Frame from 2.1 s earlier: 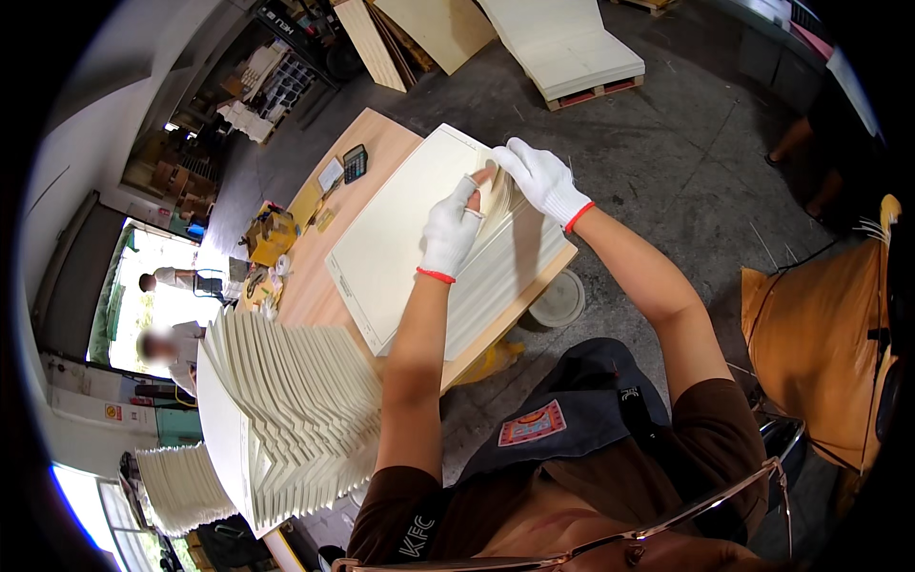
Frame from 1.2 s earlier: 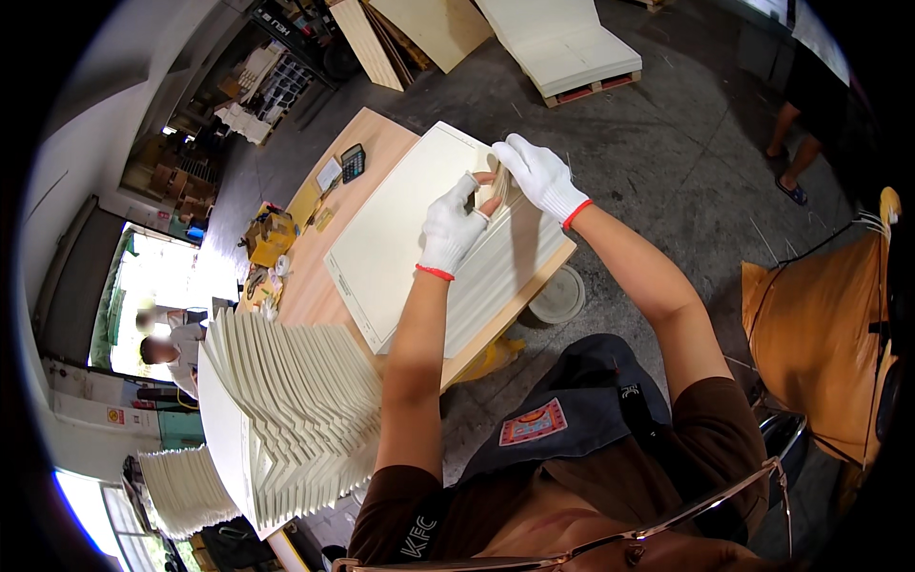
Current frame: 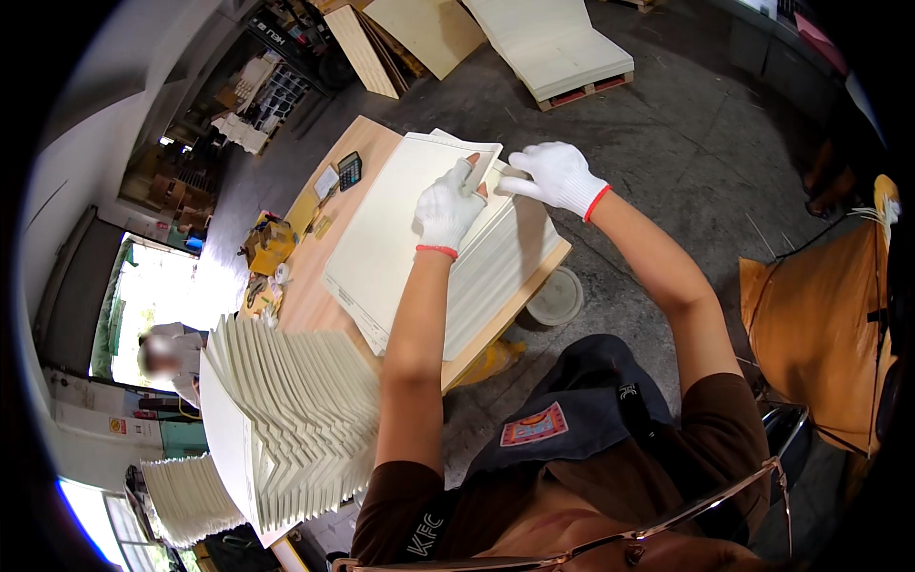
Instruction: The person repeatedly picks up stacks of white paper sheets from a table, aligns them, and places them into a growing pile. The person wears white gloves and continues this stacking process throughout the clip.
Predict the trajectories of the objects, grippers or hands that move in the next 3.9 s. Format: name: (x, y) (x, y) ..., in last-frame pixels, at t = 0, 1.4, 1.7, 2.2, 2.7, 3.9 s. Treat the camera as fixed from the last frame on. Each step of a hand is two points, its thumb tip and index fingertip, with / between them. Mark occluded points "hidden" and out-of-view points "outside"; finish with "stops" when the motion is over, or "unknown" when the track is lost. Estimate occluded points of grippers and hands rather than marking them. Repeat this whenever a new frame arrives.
left hand: (483, 187)/(475, 156) (480, 194)/(479, 175) (496, 205)/(490, 180) (481, 195)/(489, 179) (497, 206)/(489, 181) (489, 201)/(486, 182)
right hand: (504, 184)/(524, 168) (497, 156)/(505, 160) (498, 157)/(509, 161) (508, 177)/(516, 167) (504, 157)/(517, 172) (498, 154)/(503, 157)

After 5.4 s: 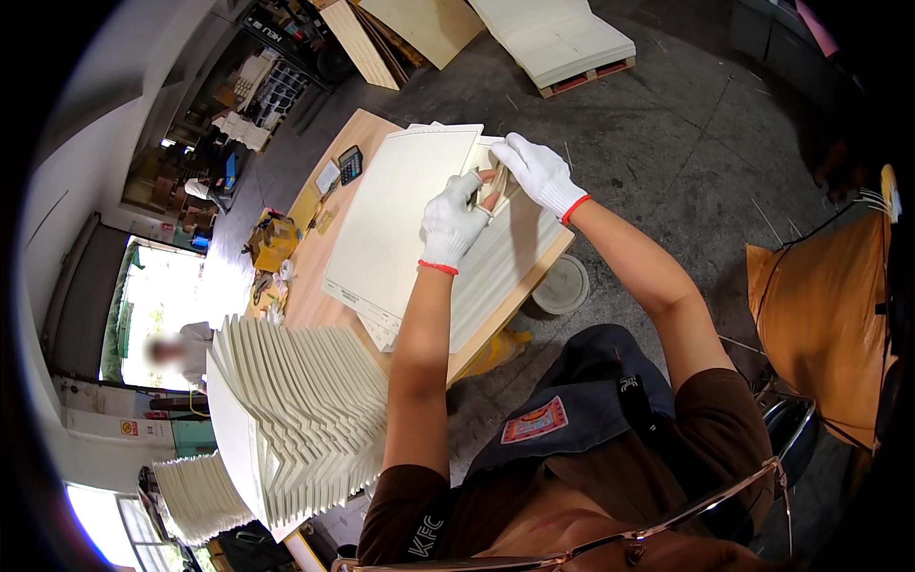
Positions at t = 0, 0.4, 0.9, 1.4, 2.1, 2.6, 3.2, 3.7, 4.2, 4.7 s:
batch of white paper sheets: (403, 222) (404, 221) (405, 222) (402, 226) (456, 251) (274, 372) (228, 433) stops
left hand: (492, 198)/(490, 175) (485, 196)/(494, 172) (497, 200)/(499, 177) (491, 198)/(496, 177) (413, 349)/(439, 320) (332, 469)/(312, 461) (235, 470)/(236, 460) (407, 381)/(357, 369) (384, 352)/(373, 330) (448, 216)/(449, 202)
right hand: (498, 147)/(504, 153) (506, 145)/(513, 154) (512, 162)/(522, 168) (507, 150)/(508, 165) (549, 196)/(547, 208) (319, 228)/(322, 234) (228, 414)/(244, 423) (469, 265)/(464, 240) (539, 188)/(539, 165) (504, 190)/(538, 175)

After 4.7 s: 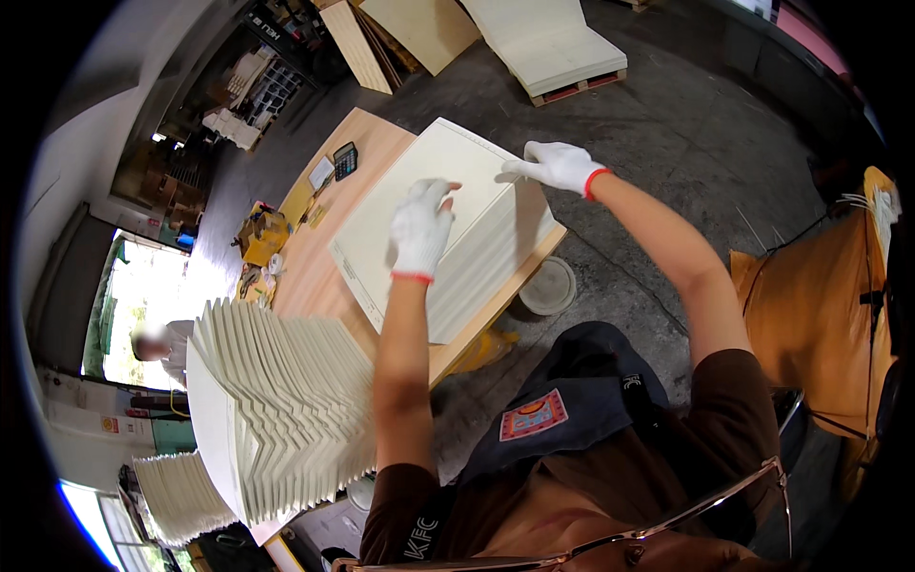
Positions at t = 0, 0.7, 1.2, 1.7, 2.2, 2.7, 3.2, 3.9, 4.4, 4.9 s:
left hand: (452, 201)/(453, 189) (478, 187)/(480, 174) (489, 193)/(482, 173) (479, 182)/(481, 154) (486, 191)/(483, 170) (492, 192)/(483, 173) (488, 189)/(486, 169) (490, 196)/(489, 162) (487, 186)/(483, 166) (489, 184)/(485, 167)
right hand: (507, 179)/(537, 169) (488, 138)/(502, 152) (497, 138)/(500, 149) (494, 145)/(502, 150) (494, 144)/(504, 150) (495, 142)/(507, 151) (494, 141)/(507, 151) (508, 180)/(533, 172) (493, 145)/(502, 154) (498, 147)/(505, 148)

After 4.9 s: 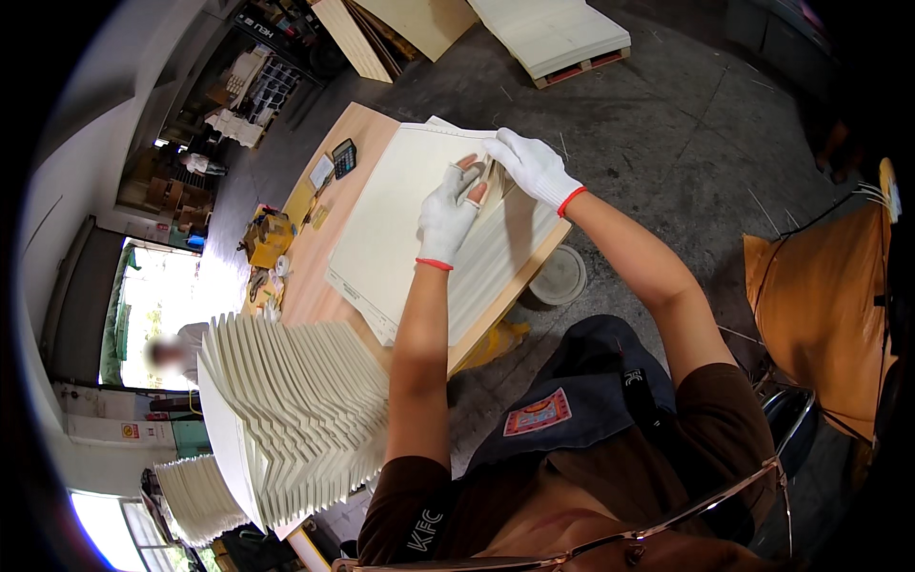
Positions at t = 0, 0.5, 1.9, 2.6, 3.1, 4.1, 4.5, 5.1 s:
right hand: (489, 146)/(498, 144) (490, 145)/(501, 148) (513, 170)/(528, 161) (506, 179)/(528, 167) (489, 147)/(495, 148) (496, 148)/(504, 151) stops

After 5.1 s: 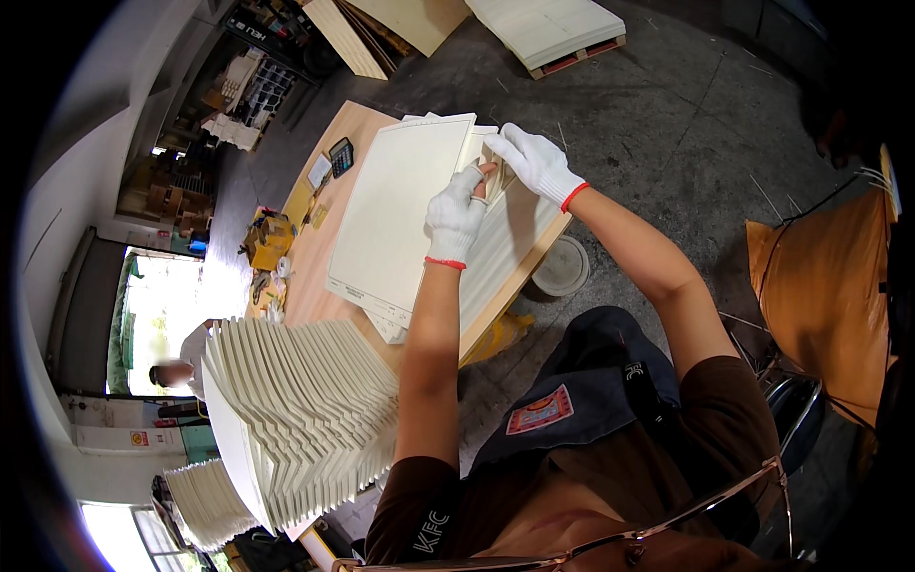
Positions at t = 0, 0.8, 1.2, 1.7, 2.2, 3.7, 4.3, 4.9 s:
batch of white paper sheets: (402, 214) (406, 221) (462, 263) (195, 414) (224, 437) (220, 431) stops
batch of white paper sheets: hidden hidden hidden (366, 280) (366, 280) (411, 221) stops
left hand: (485, 185)/(488, 166) (472, 287)/(473, 273) (446, 343)/(445, 321) (261, 485)/(250, 474) (247, 478)/(244, 469) (481, 189)/(477, 171) (479, 185)/(471, 163) (488, 192)/(478, 167)
right hand: (492, 139)/(505, 146) (473, 194)/(473, 204) (572, 183)/(573, 194) (235, 383)/(245, 378) (228, 427)/(243, 427) (480, 136)/(496, 149) (485, 140)/(499, 146) (488, 141)/(494, 144)

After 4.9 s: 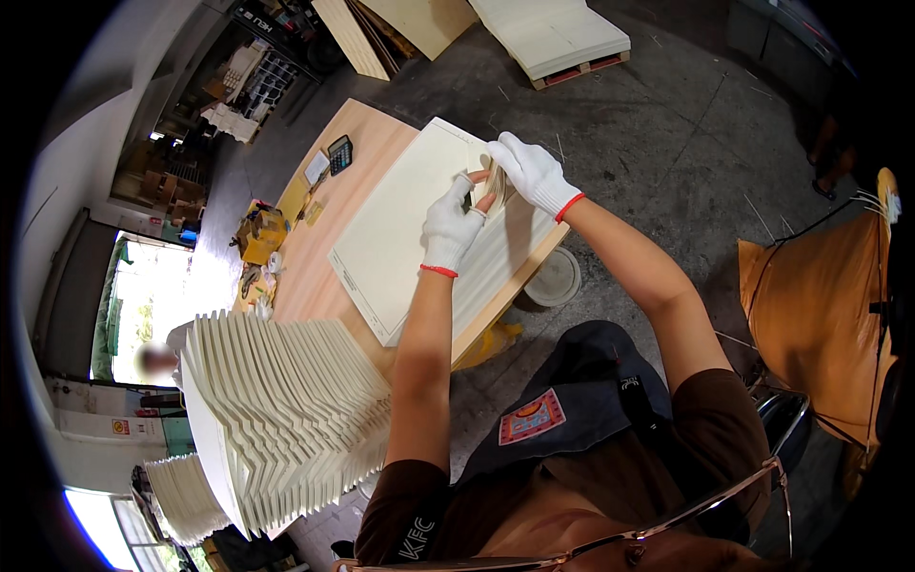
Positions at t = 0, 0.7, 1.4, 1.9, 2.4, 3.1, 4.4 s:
left hand: (489, 198)/(481, 173) (491, 199)/(483, 176) (491, 202)/(488, 169) (485, 183)/(475, 152) (493, 198)/(485, 173) stops
right hand: (494, 147)/(498, 151) (493, 147)/(500, 151) (504, 146)/(518, 151) (498, 175)/(514, 160) (495, 150)/(502, 153) stops

